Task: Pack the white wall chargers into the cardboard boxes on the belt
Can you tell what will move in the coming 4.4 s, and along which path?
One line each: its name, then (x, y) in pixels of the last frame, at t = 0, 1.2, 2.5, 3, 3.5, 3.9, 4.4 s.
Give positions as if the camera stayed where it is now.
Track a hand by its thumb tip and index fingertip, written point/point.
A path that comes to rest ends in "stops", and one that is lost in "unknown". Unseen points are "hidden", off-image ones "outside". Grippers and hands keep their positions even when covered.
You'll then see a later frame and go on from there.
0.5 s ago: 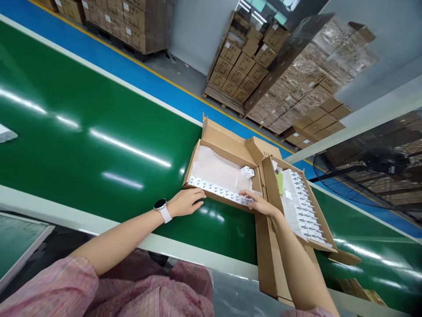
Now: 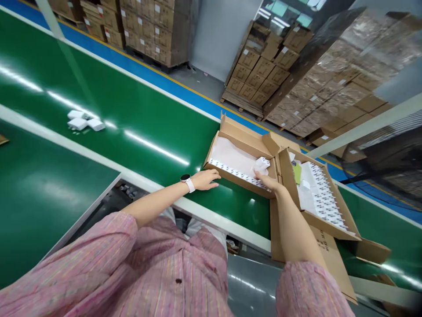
white wall charger: (96, 124) (96, 124) (96, 124) (145, 154) (202, 181) (225, 180) (276, 183)
white wall charger: (76, 114) (76, 114) (76, 114) (129, 145) (194, 171) (206, 177) (215, 181)
white wall charger: (78, 123) (78, 123) (78, 123) (131, 149) (175, 171) (206, 186) (215, 192)
left hand: (217, 185)/(220, 181) (174, 178)/(170, 189) (173, 187)/(172, 196) (157, 161)/(142, 146) (205, 193)/(197, 180) (209, 189)/(206, 176) (208, 180)/(207, 180)

